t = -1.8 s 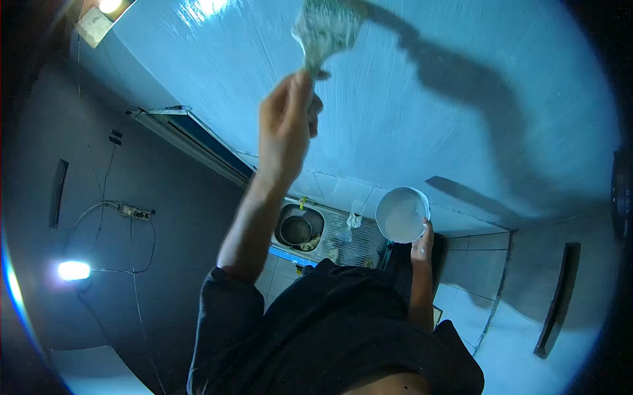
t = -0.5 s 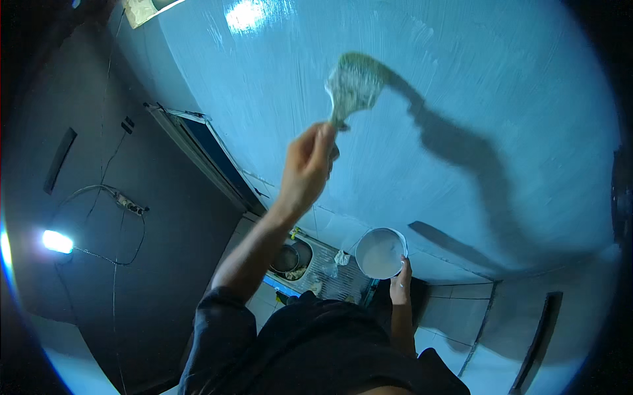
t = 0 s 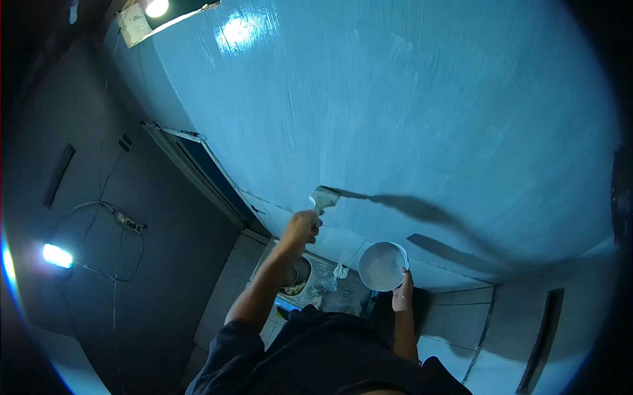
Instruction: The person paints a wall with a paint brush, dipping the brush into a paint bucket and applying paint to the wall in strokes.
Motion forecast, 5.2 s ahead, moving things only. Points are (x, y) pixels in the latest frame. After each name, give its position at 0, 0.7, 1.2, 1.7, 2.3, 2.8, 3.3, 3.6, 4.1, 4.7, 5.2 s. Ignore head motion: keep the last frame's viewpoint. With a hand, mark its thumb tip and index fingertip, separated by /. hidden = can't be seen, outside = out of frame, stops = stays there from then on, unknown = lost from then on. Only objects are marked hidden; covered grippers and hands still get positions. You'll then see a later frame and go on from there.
wide paint brush: (322, 199) (330, 20) (326, 193) (314, 110) (347, 93) (345, 214) outside (361, 54) (330, 190) (321, 207) (334, 202)
small white paint bucket: (383, 267) (379, 267) (382, 267) (379, 270) (376, 272) (380, 271) (374, 273) (379, 272) (391, 270) (374, 277) (370, 280)
left hand: (315, 213)/(323, 218) (290, 49)/(320, 62) (311, 213)/(322, 215) (291, 113)/(312, 124) (325, 129)/(343, 133) (335, 223)/(343, 231) (356, 33)/(372, 48) (347, 94)/(364, 100) (317, 214)/(325, 222) (313, 219)/(319, 228) (323, 215)/(327, 217)
right hand: (403, 271)/(399, 269) (402, 271)/(395, 270) (405, 270)/(400, 268) (398, 274)/(395, 272) (394, 279)/(393, 272) (400, 274)/(397, 272) (396, 275)/(394, 273) (393, 280)/(397, 273) (412, 280)/(411, 273) (396, 279)/(394, 275) (389, 285)/(394, 284)

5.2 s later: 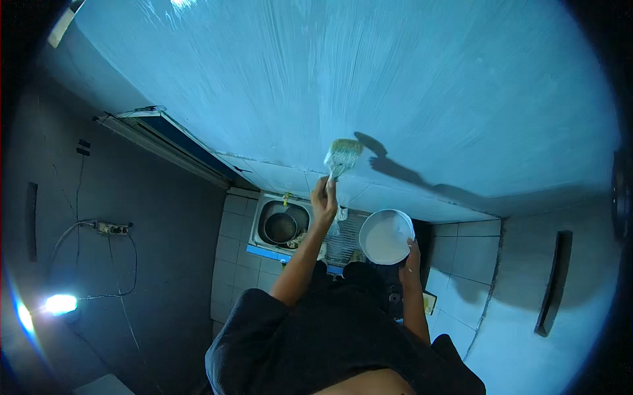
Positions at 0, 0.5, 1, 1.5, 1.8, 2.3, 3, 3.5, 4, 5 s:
wide paint brush: (339, 162) (330, 189) (330, 178) (320, 176) (324, 176) (327, 182) (323, 190) (331, 161) (341, 90) (330, 179)
small white paint bucket: (386, 237) (386, 242) (381, 239) (376, 235) (372, 236) (375, 237) (371, 240) (373, 237) (369, 240) (376, 245)
left hand: (329, 180)/(333, 180) (325, 201)/(326, 208) (325, 191)/(327, 194) (319, 197)/(324, 200) (320, 192)/(322, 195) (323, 190)/(327, 198) (317, 203)/(319, 211) (319, 185)/(329, 196) (330, 127)/(342, 137) (323, 193)/(326, 206)
right hand: (409, 241)/(408, 236) (408, 246)/(405, 242) (403, 242)/(400, 236) (401, 238)/(396, 233) (395, 237)/(390, 231) (388, 249)/(393, 235) (394, 244)/(391, 237) (397, 240)/(393, 235) (394, 244)/(389, 237) (398, 249)/(393, 242)

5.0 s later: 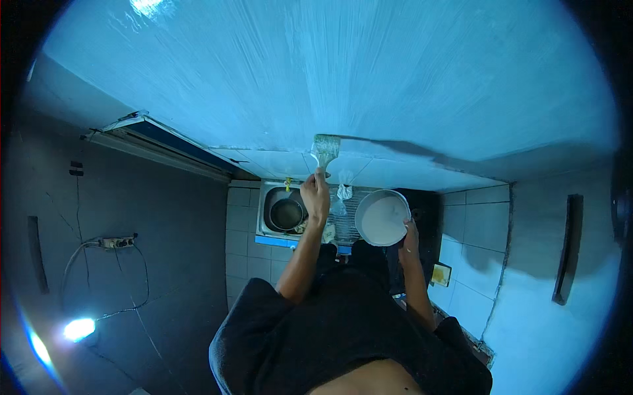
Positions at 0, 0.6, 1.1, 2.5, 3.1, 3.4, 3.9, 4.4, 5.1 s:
wide paint brush: (324, 153) (321, 169) (305, 165) outside (354, 148) outside (363, 164) (441, 36) (386, 170)
small white paint bucket: (383, 217) (380, 220) (379, 219) (372, 210) (396, 207) (392, 201) (414, 201) stops
left hand: (319, 169)/(324, 182) (319, 181)/(321, 190) (307, 186)/(317, 192) (305, 27)/(342, 30) (336, 179)/(342, 191) (389, 52)/(403, 65) (360, 181)/(362, 192) (441, 85)/(442, 99) (375, 192)/(369, 188)
right hand: (406, 219)/(400, 212) (404, 222)/(399, 218) (400, 223)/(398, 216) (396, 213)/(389, 207) (411, 218)/(414, 205) (420, 205)/(412, 200) (437, 208)/(431, 198) (431, 208)/(431, 196) (427, 214)/(431, 201)

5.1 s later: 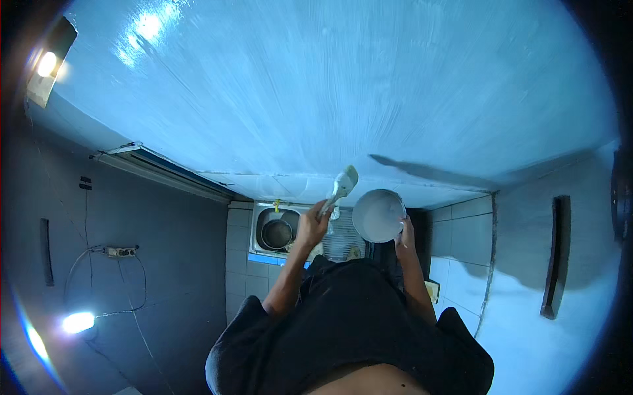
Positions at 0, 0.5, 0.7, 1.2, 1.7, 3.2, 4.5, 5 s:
wide paint brush: (342, 187) (314, 206) (300, 215) (295, 211) (303, 198) (362, 196) (387, 175) (419, 90)
small white paint bucket: (379, 215) (347, 220) (332, 223) (317, 222) (321, 215) (352, 214) (373, 189) (376, 184)
left hand: (330, 207)/(328, 204) (305, 199)/(304, 198) (291, 207)/(294, 204) (287, 203)/(289, 201) (298, 188)/(297, 186) (366, 196)/(360, 188) (389, 173)/(386, 164) (426, 100)/(423, 85)
right hand: (395, 227)/(397, 215) (370, 217)/(368, 208) (355, 219)/(353, 211) (342, 216)/(341, 208) (345, 205)/(341, 202) (378, 220)/(377, 210) (406, 192)/(393, 189) (410, 185)/(397, 183)

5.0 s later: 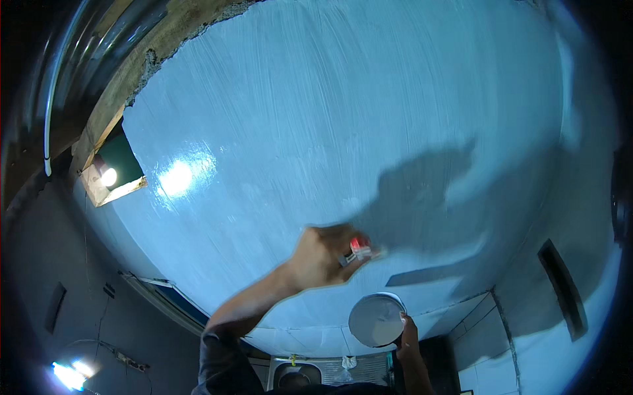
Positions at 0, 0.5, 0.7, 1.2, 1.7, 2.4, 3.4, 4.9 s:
wide paint brush: (364, 252) (331, 55) (346, 126) (362, 245) (340, 203) (300, 130) (325, 198) hidden
small white paint bucket: (377, 320) (374, 328) (370, 329) (378, 331) (377, 330) (379, 334) stops
left hand: (370, 256)/(366, 248) (323, 37)/(315, 28) (281, 4)/outside (370, 269)/(360, 265) (259, 16)/outside (305, 132)/(307, 122) (325, 203)/(326, 195) (189, 39)/(184, 29)
right hand: (405, 313)/(395, 315) (397, 322)/(391, 324) (396, 322)/(390, 325) (397, 338)/(399, 325) (395, 338)/(398, 325) (404, 336)/(403, 332) (400, 341)/(403, 332) (399, 351)/(403, 332)

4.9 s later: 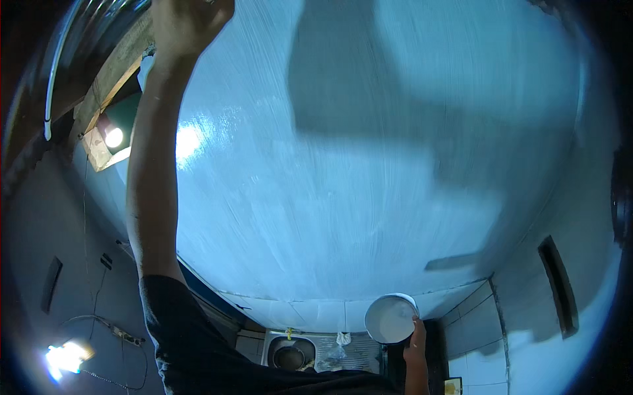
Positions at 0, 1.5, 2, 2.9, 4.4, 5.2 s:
wide paint brush: hidden (335, 248) (226, 61) hidden (423, 180) (462, 177)
small white paint bucket: (392, 318) (383, 321) (376, 325) (370, 325) (394, 330) (413, 315)
left hand: outside (340, 272)/(324, 270) (246, 58)/(241, 47) outside (415, 186)/(418, 180) (460, 173)/(465, 167)
right hand: (405, 336)/(411, 317) (408, 319)/(404, 320) (400, 325)/(395, 323) (384, 335)/(389, 327) (406, 346)/(413, 331) (430, 328)/(434, 316)

